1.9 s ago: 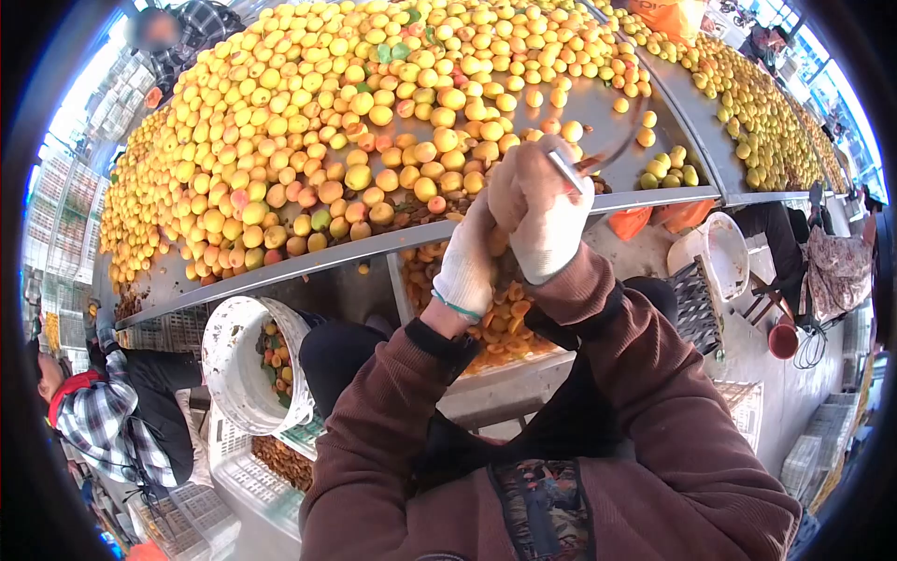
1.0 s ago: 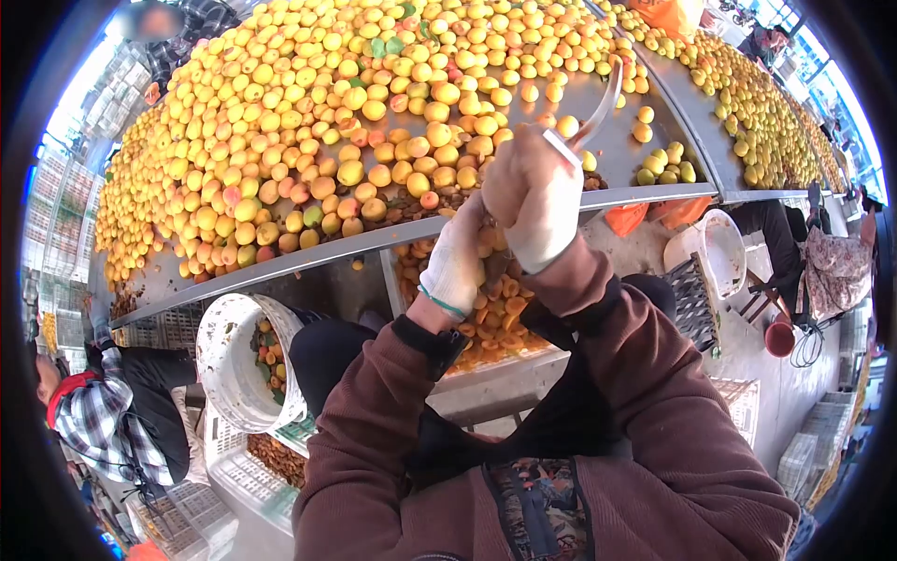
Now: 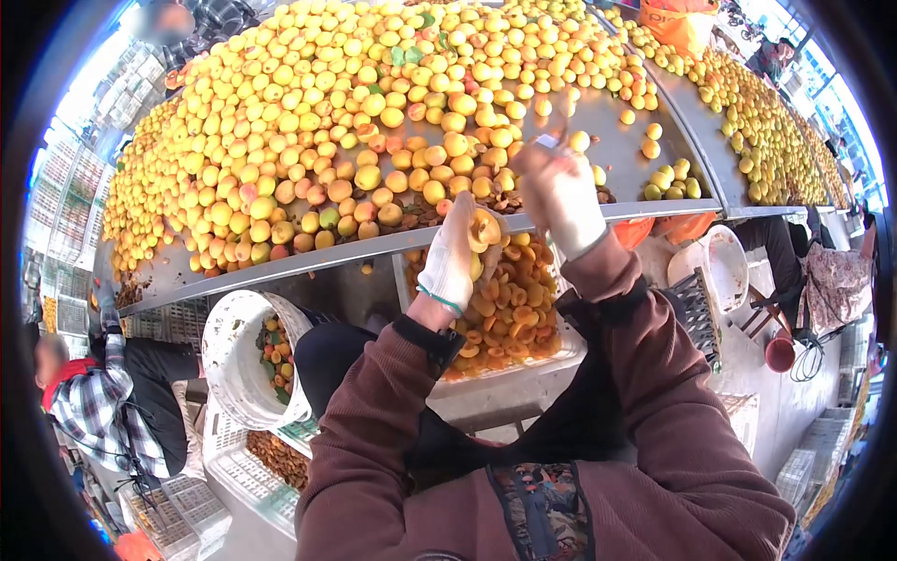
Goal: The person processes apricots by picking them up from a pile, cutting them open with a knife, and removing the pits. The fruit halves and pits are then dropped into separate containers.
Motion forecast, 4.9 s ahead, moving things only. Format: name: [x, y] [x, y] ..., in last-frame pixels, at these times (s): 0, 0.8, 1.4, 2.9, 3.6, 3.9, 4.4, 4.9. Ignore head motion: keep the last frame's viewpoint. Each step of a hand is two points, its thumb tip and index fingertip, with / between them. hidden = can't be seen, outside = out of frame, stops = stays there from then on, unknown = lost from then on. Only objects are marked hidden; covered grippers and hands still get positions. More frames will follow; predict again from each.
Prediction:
curved knife with red handle: [552, 143] [553, 144] [492, 149] [518, 159] [490, 183] [484, 182] [488, 184] [470, 198]
yellow apricot: hidden hidden hidden [487, 174] [465, 180] [460, 163] [472, 167] [455, 163]
left hand: [468, 198]/[502, 228] [500, 255]/[497, 255] [446, 185]/[460, 195] [466, 168]/[484, 155] [467, 182]/[464, 165] [446, 161]/[464, 143] [468, 166]/[465, 147] [434, 151]/[466, 154]
right hand: [529, 150]/[524, 171] [542, 141]/[546, 143] [474, 174]/[486, 172] [518, 171]/[501, 186] [484, 197]/[497, 198] [482, 199]/[473, 207] [487, 204]/[485, 207] [466, 214]/[481, 207]

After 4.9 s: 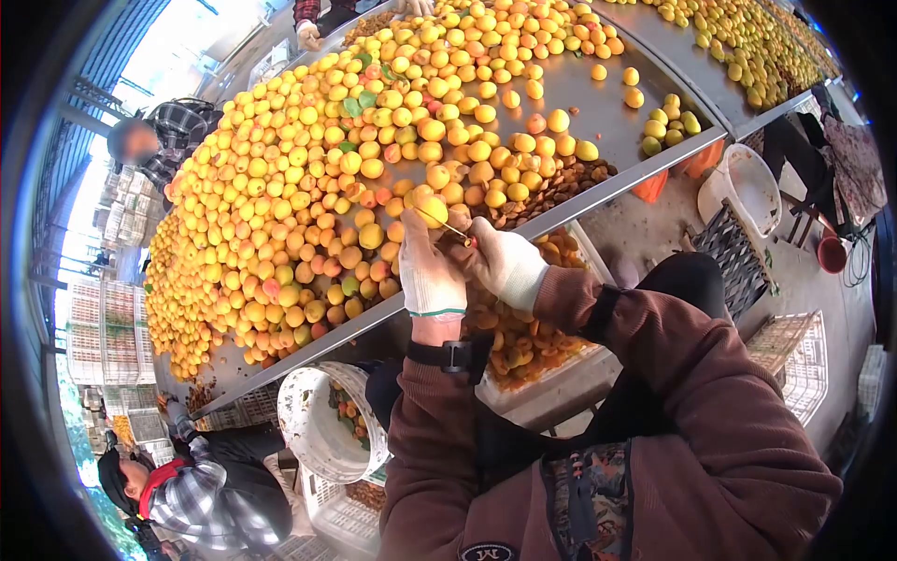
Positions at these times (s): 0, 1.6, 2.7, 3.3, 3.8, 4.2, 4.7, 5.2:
curved knife with red handle: [461, 236] [471, 193] [471, 200] [531, 151] [523, 140] [537, 132] [440, 245] [467, 160]
yellow apricot: [430, 213] [466, 226] [468, 247] [493, 237] [492, 243] [489, 235] hidden hidden
left hand: [404, 213]/[439, 198] [442, 222]/[470, 212] [435, 224]/[463, 219] [474, 220]/[486, 220] [476, 216]/[489, 208] [461, 204]/[482, 214] [418, 205]/[437, 208] [516, 255]/[508, 246]
right hand: [462, 253]/[476, 239] [465, 217]/[487, 216] [461, 224]/[475, 221] [481, 155]/[491, 169] [483, 144]/[493, 170] [503, 130]/[515, 160] [453, 253]/[449, 229] [475, 169]/[483, 158]

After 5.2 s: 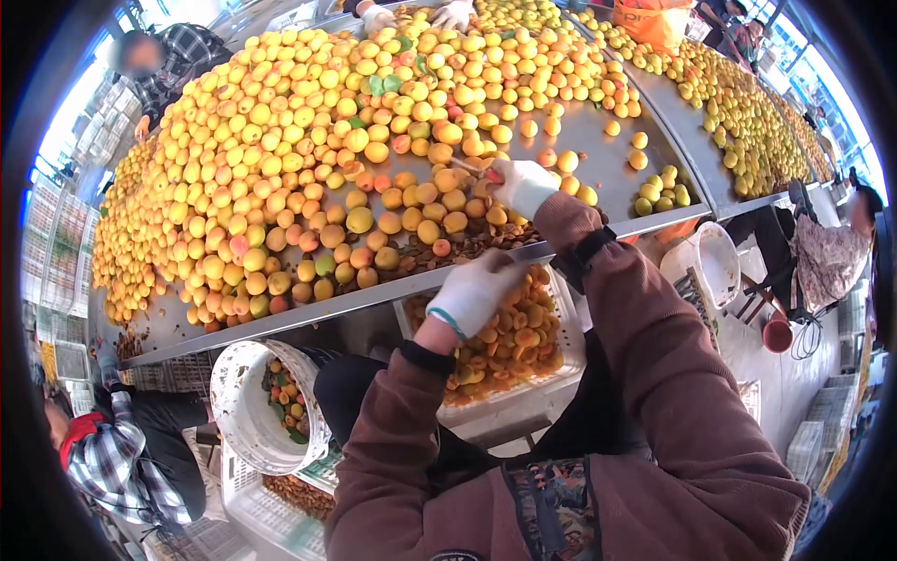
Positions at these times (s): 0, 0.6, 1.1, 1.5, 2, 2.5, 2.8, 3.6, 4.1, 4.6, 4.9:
curved knife with red handle: [484, 173] [502, 184] [505, 202] [509, 200] [507, 203] [499, 208] [493, 212] [491, 230] [496, 235] [492, 237] [487, 237]
orange-yellow apricot: hidden [477, 198] [467, 208] [485, 213] [481, 219] [476, 225] [474, 223] [465, 213] [484, 216] [478, 222] [464, 219]
left hand: [520, 274]/[508, 264] [463, 217]/[453, 195] [442, 209]/[477, 203] [460, 207]/[492, 203] [460, 206]/[488, 201] [467, 212]/[480, 210] [475, 213]/[478, 211] [448, 204]/[474, 201] [474, 209]/[494, 205] [480, 217]/[472, 196] [457, 217]/[432, 181]
right hand: [490, 183]/[498, 176] [485, 217]/[492, 197] [511, 223]/[490, 222] [513, 220]/[496, 222] [510, 221]/[489, 224] [495, 224]/[487, 231] [490, 228]/[491, 234] [490, 244]/[493, 248] [489, 254]/[502, 246] [490, 256]/[502, 249] [484, 256]/[496, 254]

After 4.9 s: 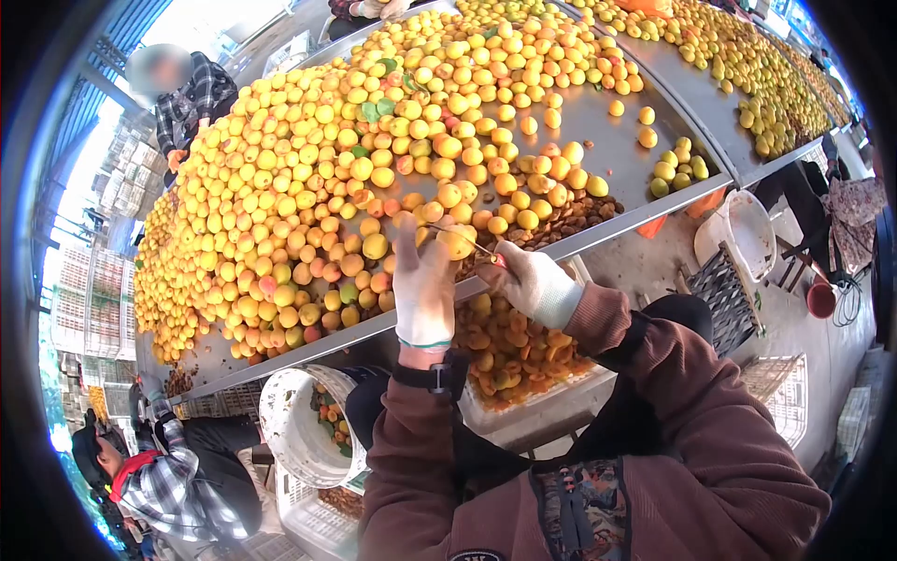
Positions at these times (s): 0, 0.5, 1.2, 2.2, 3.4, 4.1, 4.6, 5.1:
curved knife with red handle: [486, 252] [489, 263] [487, 223] [501, 217] [492, 227] [499, 225] [487, 257] [514, 224]
orange-yellow apricot: [455, 241] [452, 257] hidden hidden hidden [485, 269] [486, 300] [478, 304]
left hand: [444, 242]/[421, 207] [462, 260]/[397, 208] [468, 243]/[484, 236] [476, 241]/[491, 246] [476, 247]/[489, 246] [466, 254]/[479, 238] [459, 242]/[473, 234] [457, 245]/[473, 237]
right hand: [484, 272]/[499, 267] [492, 283]/[504, 278] [487, 237]/[503, 234] [491, 232]/[504, 239] [491, 245]/[507, 241] [493, 240]/[498, 236] [483, 278]/[493, 264] [486, 247]/[491, 240]

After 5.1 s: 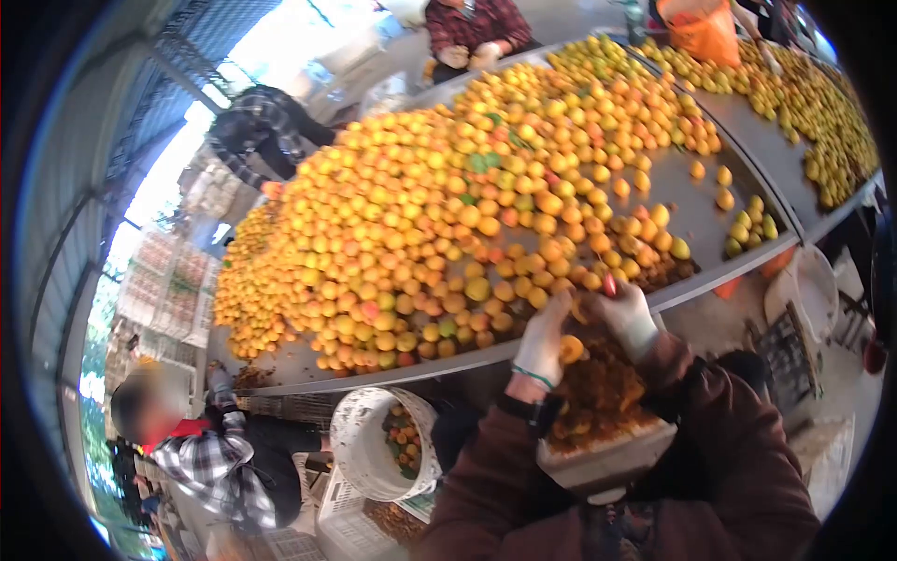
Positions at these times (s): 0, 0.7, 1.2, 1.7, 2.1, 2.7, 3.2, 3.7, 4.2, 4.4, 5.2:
curved knife with red handle: [607, 280] [647, 244] [620, 260] [651, 239] [648, 231] [637, 232] [647, 213] [640, 249] [595, 246] [549, 242] [586, 296]
orange-yellow apricot: [569, 349] [595, 349] [593, 348] [592, 347] [597, 333] [597, 310] [535, 291] hidden hidden hidden hidden
left hand: [558, 295]/[570, 290] [583, 302]/[602, 317] [586, 305]/[601, 310] [583, 300]/[599, 308] [585, 290]/[599, 303] [574, 279]/[591, 280] [520, 266]/[549, 277] [598, 372]/[592, 378] [536, 296]/[547, 298] [517, 290]/[531, 288] [538, 299]/[558, 277]
right hand: [582, 299]/[586, 294] [615, 243]/[621, 261] [590, 266]/[595, 276] [633, 235]/[639, 266] [621, 231]/[630, 261] [622, 222]/[627, 248] [629, 209]/[639, 236] [619, 247]/[624, 268] [585, 264]/[594, 257] [554, 258]/[557, 243] [583, 310]/[572, 297]

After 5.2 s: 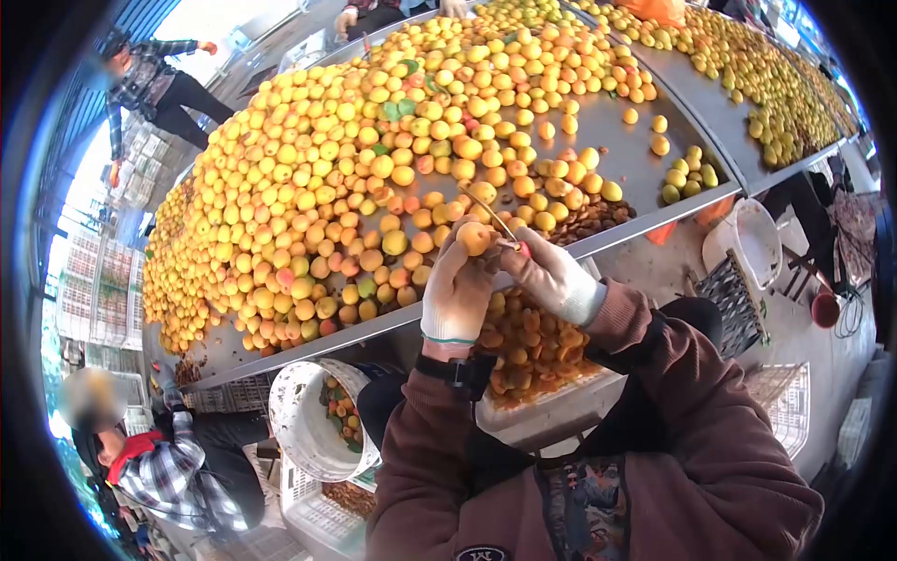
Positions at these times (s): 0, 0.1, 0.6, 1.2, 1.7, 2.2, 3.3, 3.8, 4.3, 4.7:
curved knife with red handle: [512, 240] [520, 233] [525, 226] [509, 231] [503, 243] [498, 247] [500, 244] [491, 256] stops
golden apricot: [475, 238] [484, 238] [500, 236] [486, 238] [473, 228] [478, 228] [485, 227] [484, 239] [482, 239] [467, 246]
left hand: [457, 246]/[478, 221] [466, 245]/[487, 219] [492, 241]/[503, 216] [495, 243]/[489, 225] [465, 230]/[473, 206] [475, 225]/[470, 208] [478, 225]/[495, 217] [469, 230]/[497, 219] [474, 231]/[495, 234] [466, 234]/[482, 229]
right hand: [509, 256]/[496, 242] [514, 252]/[502, 241] [520, 242]/[508, 233] [506, 242]/[509, 243] [501, 257]/[493, 247] [497, 265]/[500, 253] [498, 258]/[497, 237] [495, 274]/[509, 245] [494, 271]/[508, 255] [493, 279]/[508, 260]

